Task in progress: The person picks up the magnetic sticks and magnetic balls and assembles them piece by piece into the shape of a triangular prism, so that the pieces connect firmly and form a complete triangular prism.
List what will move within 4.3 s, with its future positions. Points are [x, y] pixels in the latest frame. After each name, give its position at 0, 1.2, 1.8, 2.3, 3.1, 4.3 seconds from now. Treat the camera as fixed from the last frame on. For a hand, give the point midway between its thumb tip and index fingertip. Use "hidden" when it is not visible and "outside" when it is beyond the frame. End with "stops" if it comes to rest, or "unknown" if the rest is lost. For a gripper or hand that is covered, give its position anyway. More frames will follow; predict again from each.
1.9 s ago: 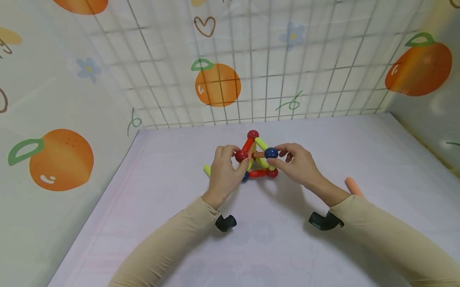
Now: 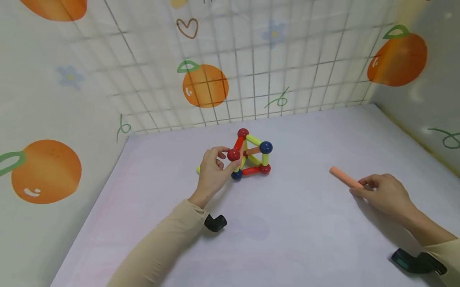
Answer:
long peach magnetic stick: [346, 179] [266, 162] [254, 163] [254, 163] [252, 162] [250, 162]
right hand: [351, 187] [271, 169] [261, 169] [262, 170] [263, 166] [261, 166]

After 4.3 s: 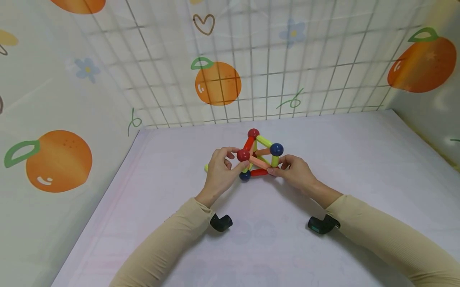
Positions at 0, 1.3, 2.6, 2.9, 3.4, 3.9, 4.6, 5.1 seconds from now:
short yellow-green magnetic stick: [207, 169] hidden [214, 174] [218, 171] [238, 148] [259, 150] [259, 153] [260, 154]
left hand: [243, 157] [236, 158] [209, 177] [213, 174] [232, 155] [252, 153] stops
right hand: [271, 168] [273, 152] stops

